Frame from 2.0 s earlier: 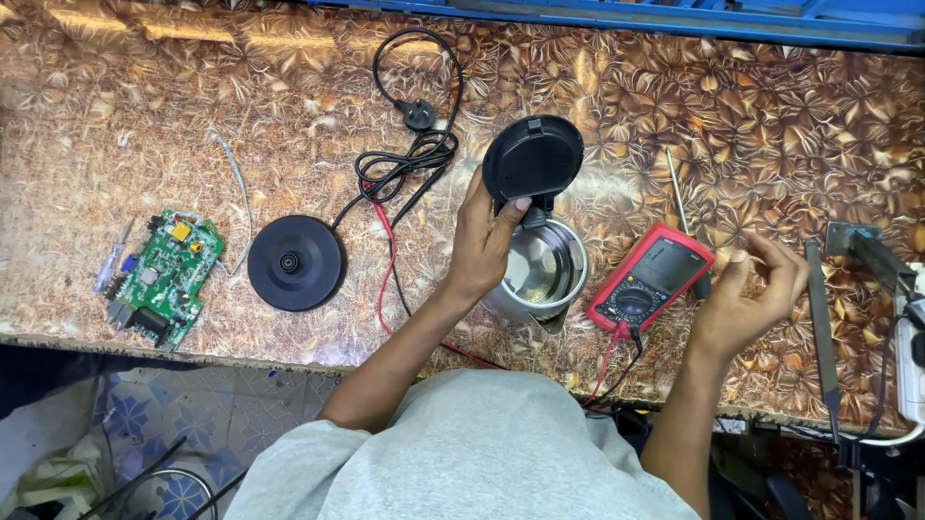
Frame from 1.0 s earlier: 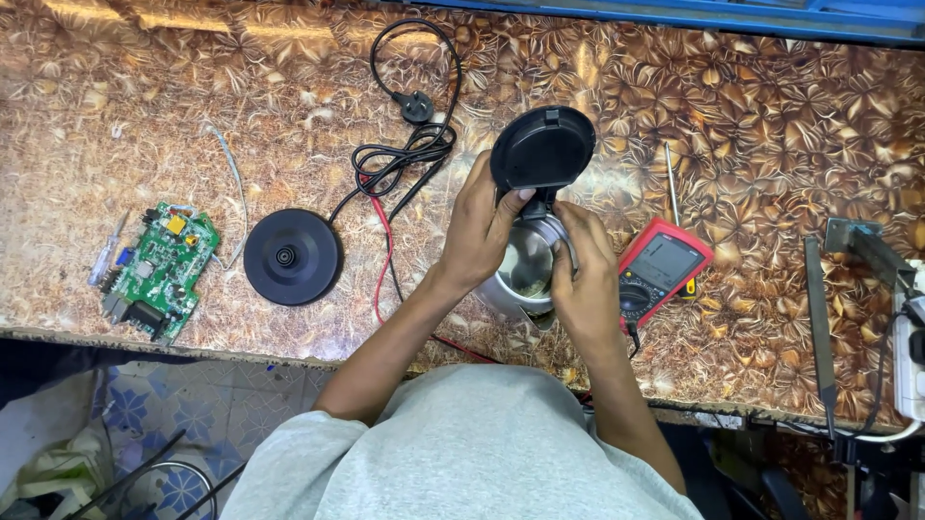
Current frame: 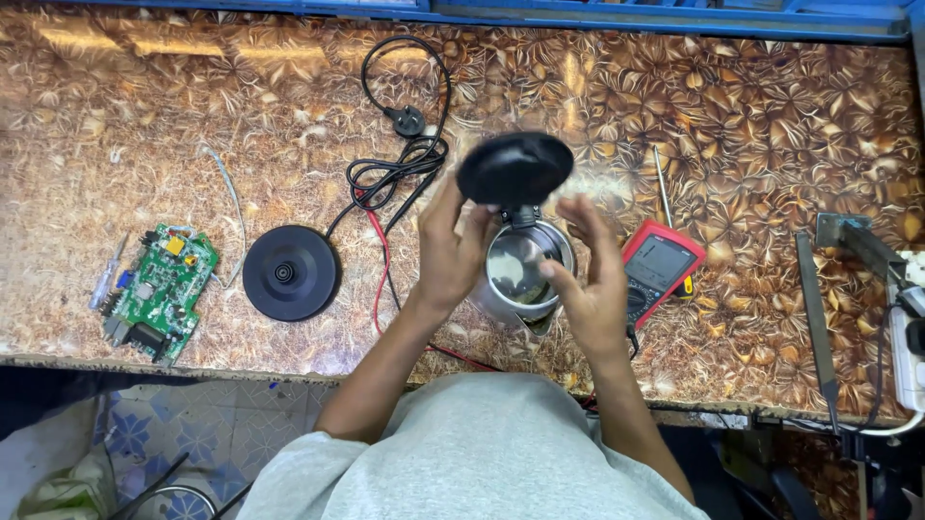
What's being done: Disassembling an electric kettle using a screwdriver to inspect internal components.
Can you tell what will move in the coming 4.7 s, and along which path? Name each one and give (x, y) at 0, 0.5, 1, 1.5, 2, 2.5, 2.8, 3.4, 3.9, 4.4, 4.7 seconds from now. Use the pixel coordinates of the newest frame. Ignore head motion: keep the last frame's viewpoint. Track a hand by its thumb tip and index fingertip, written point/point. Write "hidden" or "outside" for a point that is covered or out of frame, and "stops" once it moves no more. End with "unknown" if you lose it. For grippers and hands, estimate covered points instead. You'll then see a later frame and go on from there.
stainless steel kettle body: (525, 270) (515, 269) (518, 278) (504, 290) (499, 292) (497, 295) (508, 295) (544, 296) (540, 292) stops
round black kettle lid: (515, 169) (625, 176) (584, 207) (573, 205) stops
curved black handle cover: (506, 214) (511, 193) (485, 204) (449, 218) (441, 217) (434, 209) (416, 185) (407, 183) (403, 181) (410, 208) (410, 215)
left hand: (497, 204)/(503, 180) (505, 195)/(531, 173) (484, 231)/(502, 185) (454, 258)/(473, 206) (455, 253)/(472, 205) (453, 242)/(463, 192) (440, 206)/(439, 164) (429, 178)/(418, 160) (415, 167)/(416, 156) (423, 191)/(421, 178) (414, 206)/(417, 196)
right hand: (547, 264)/(578, 198) (623, 170)/(635, 138) (570, 201)/(567, 177) (555, 278)/(515, 238) (560, 283)/(512, 240) (560, 285)/(515, 244) (570, 278)/(520, 246) (573, 259)/(530, 259) (578, 258)/(529, 250) (589, 259)/(552, 229) (580, 298)/(541, 285)

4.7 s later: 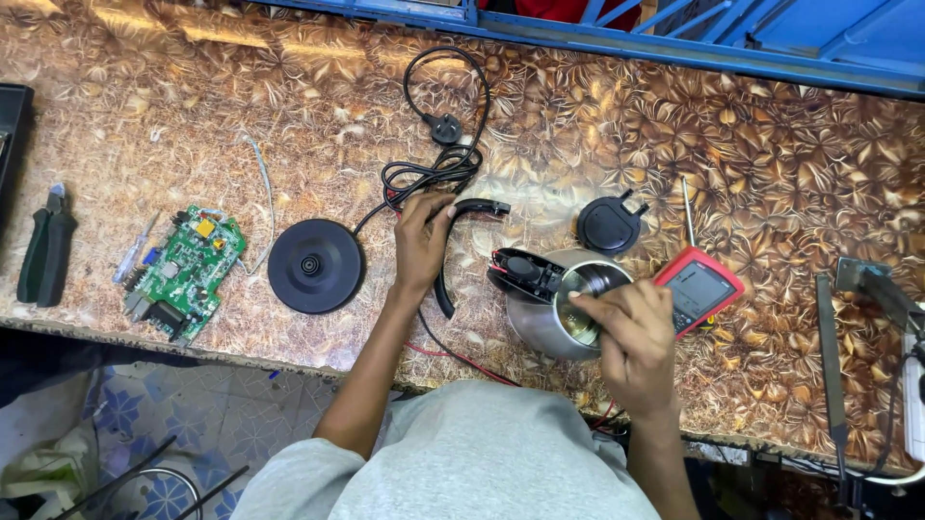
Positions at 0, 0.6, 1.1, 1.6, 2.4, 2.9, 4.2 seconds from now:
stainless steel kettle body: (571, 303) (570, 307) (572, 296) (570, 297) (573, 295) (574, 292) (581, 284)
left hand: (452, 209)/(455, 199) (508, 284)/(509, 244) (515, 257)/(513, 221) (515, 257)/(511, 222) (511, 264)/(505, 228) (512, 263)/(506, 227) (499, 255)/(515, 229)
right hand: (617, 315)/(578, 298) (596, 318)/(567, 292) (598, 303)/(564, 273) (595, 303)/(562, 272) (593, 298)/(557, 274) (593, 292)/(556, 270) (619, 383)/(594, 361)

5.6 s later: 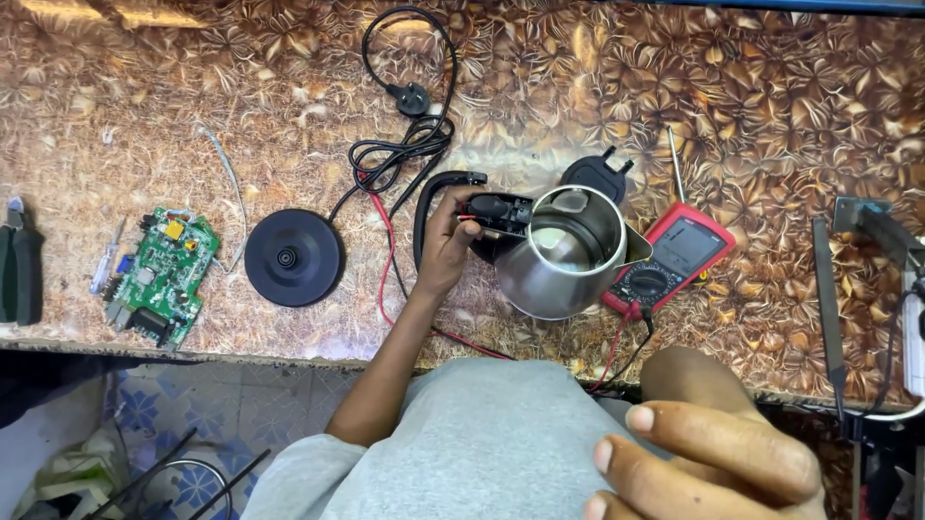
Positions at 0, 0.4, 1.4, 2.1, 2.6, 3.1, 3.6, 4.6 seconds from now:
stainless steel kettle body: (561, 251) (554, 253) (509, 264) (500, 267) (500, 269) (498, 263) (501, 254) (496, 139)
left hand: (471, 227)/(487, 196) (464, 225)/(483, 196) (416, 191)/(457, 197) (409, 178)/(461, 195) (409, 179)/(455, 197) (403, 178)/(452, 192) (394, 180)/(435, 196) (499, 216)/(484, 210)
right hand: (615, 466)/(608, 471) (763, 420)/(745, 396) (552, 305)/(564, 296) (527, 318)/(536, 313) (528, 316)/(536, 312) (526, 305)/(531, 300) (544, 283)/(555, 278) (527, 185)/(525, 142)

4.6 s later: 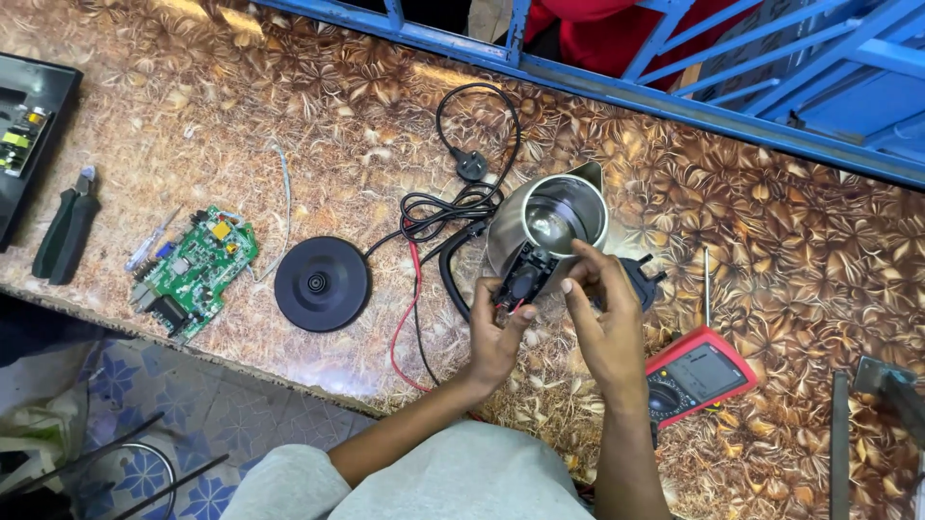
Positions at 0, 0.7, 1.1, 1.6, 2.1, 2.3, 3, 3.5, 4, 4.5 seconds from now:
left hand: (535, 309)/(520, 296) (584, 303)/(578, 289) (585, 302)/(577, 295) (585, 301)/(575, 296) (583, 303)/(574, 299) (584, 305)/(576, 299) (575, 313)/(573, 297) (556, 325)/(559, 275) (553, 319)/(553, 268) (546, 319)/(552, 275)
right hand: (567, 286)/(574, 246) (544, 306)/(563, 294) (549, 304)/(567, 290) (550, 303)/(568, 290) (546, 306)/(563, 294) (541, 306)/(557, 294) (535, 311)/(553, 298) (542, 354)/(571, 299) outside/(525, 505) (580, 378)/(606, 322)

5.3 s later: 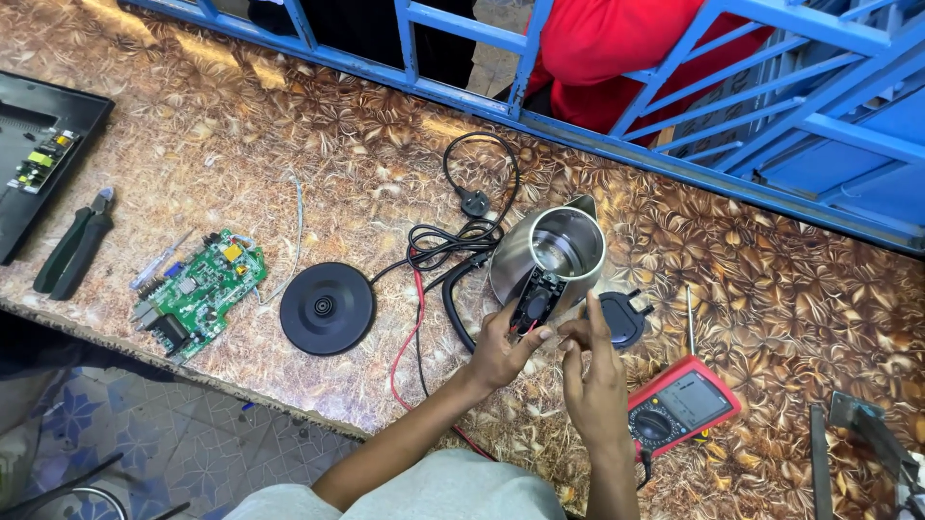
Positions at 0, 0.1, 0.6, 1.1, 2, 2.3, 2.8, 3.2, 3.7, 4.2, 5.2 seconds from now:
left hand: (549, 330)/(554, 298) (560, 325)/(551, 313) (562, 319)/(550, 320) (562, 321)/(550, 320) (472, 349)/(476, 317) (476, 401)/(498, 367) (501, 387)/(517, 366) (504, 409)/(520, 381) (503, 371)/(518, 366) (496, 365)/(511, 357) (503, 348)/(518, 306)
right hand: (573, 344)/(595, 296) (575, 330)/(586, 279) (567, 320)/(586, 272) (566, 322)/(588, 275) (625, 401)/(587, 369) (608, 403)/(574, 382) (574, 397)/(552, 371) (613, 392)/(575, 364) (623, 357)/(576, 331) (610, 338)/(552, 319) (544, 387)/(516, 376)

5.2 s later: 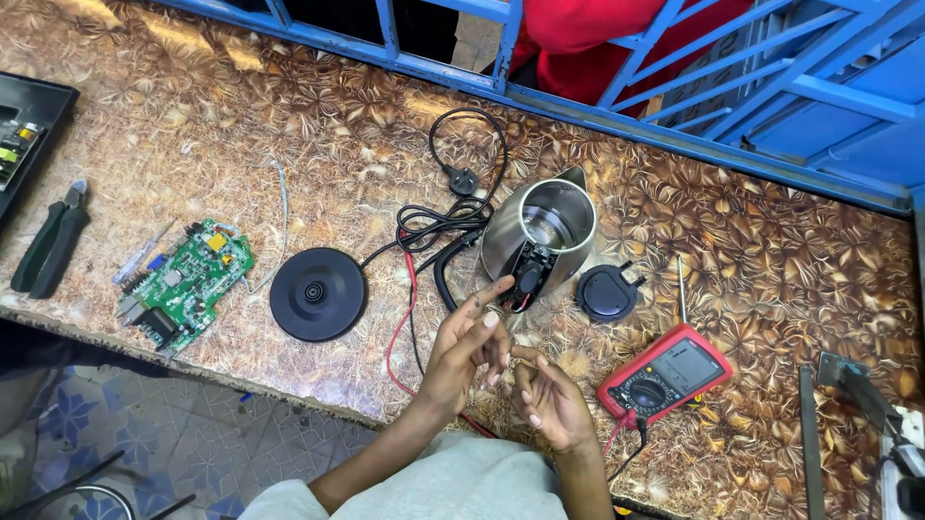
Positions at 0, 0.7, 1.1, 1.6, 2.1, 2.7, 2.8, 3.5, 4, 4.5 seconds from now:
stainless steel kettle body: (539, 238) (537, 240) (535, 265) (523, 281) (521, 279) (528, 269) (537, 266) (553, 257) stops
red multimeter probe: (408, 259) (408, 259) (408, 259) (408, 259) (408, 259) (408, 259) (408, 259) (408, 259) (407, 263) (420, 312)
left hand: (494, 321)/(509, 280) (512, 276)/(549, 294) (535, 288)/(579, 302) (526, 283)/(573, 300) (529, 271)/(566, 316) (529, 222)/(560, 286) (538, 232)/(562, 295) (533, 328)/(550, 327) (414, 292)/(401, 282) (415, 352)/(416, 355)
right hand: (538, 360)/(510, 351) (543, 351)/(533, 336) (539, 359)/(537, 341) (536, 372)/(535, 357) (524, 369)/(527, 364) (558, 366)/(558, 342) (557, 369)/(555, 348) (519, 417)/(522, 414) (487, 440)/(495, 444) (482, 414)/(493, 377)

